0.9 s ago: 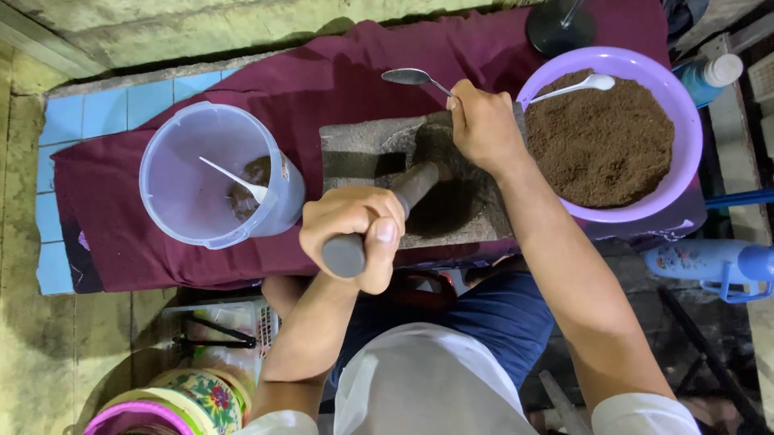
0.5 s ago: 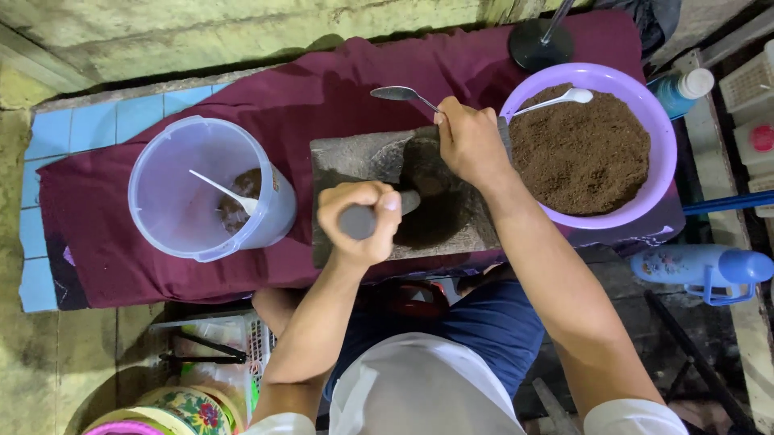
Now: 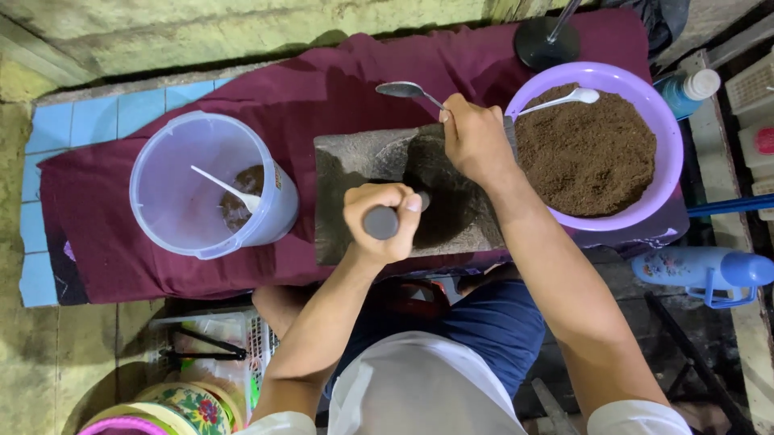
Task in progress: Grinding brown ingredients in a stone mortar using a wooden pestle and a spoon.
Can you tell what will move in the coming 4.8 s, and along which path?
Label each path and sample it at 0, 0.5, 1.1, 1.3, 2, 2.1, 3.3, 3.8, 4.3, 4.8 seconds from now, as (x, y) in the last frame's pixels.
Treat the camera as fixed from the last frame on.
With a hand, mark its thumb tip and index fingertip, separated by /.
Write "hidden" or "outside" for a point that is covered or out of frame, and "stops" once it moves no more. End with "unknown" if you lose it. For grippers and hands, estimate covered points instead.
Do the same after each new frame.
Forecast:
dark wooden pestle: (399, 211) (415, 216) (400, 197) (389, 216) (402, 208) (411, 201) (303, 228) (305, 226) (304, 234) (303, 236)
metal spoon: (435, 101) (434, 100) (438, 95) (436, 98) (436, 98) (438, 98) (439, 197) (443, 193) (437, 191) (438, 179)
left hand: (419, 189)/(394, 230) (454, 197)/(424, 228) (428, 179)/(397, 209) (402, 200)/(366, 236) (418, 194)/(378, 230) (438, 177)/(406, 208) (194, 248)/(219, 268) (198, 250)/(219, 271) (200, 256)/(221, 276) (203, 259)/(223, 279)
right hand: (446, 110)/(446, 121) (447, 112)/(447, 121) (449, 109)/(450, 120) (450, 111)/(449, 120) (450, 111)/(447, 118) (449, 110)/(447, 117) (435, 204)/(431, 205) (437, 207)/(432, 211) (437, 193)/(431, 200) (437, 177)/(437, 192)

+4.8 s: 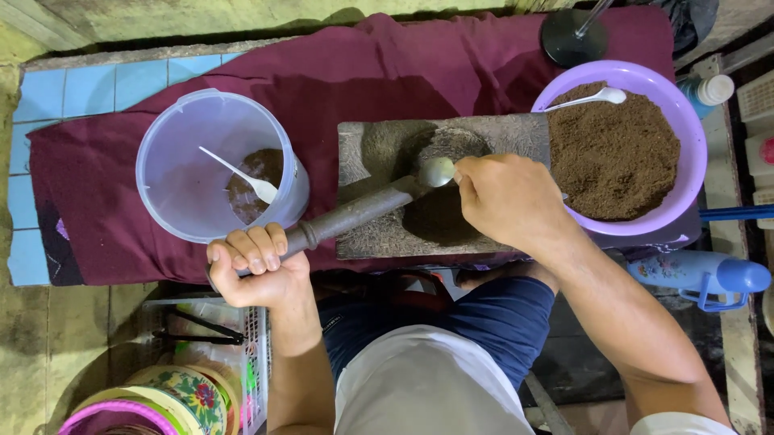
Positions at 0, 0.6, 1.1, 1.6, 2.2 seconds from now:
right hand: (468, 175)/(465, 190) (459, 176)/(458, 193) (465, 175)/(464, 185) (450, 190)/(453, 197) (462, 178)/(461, 195)

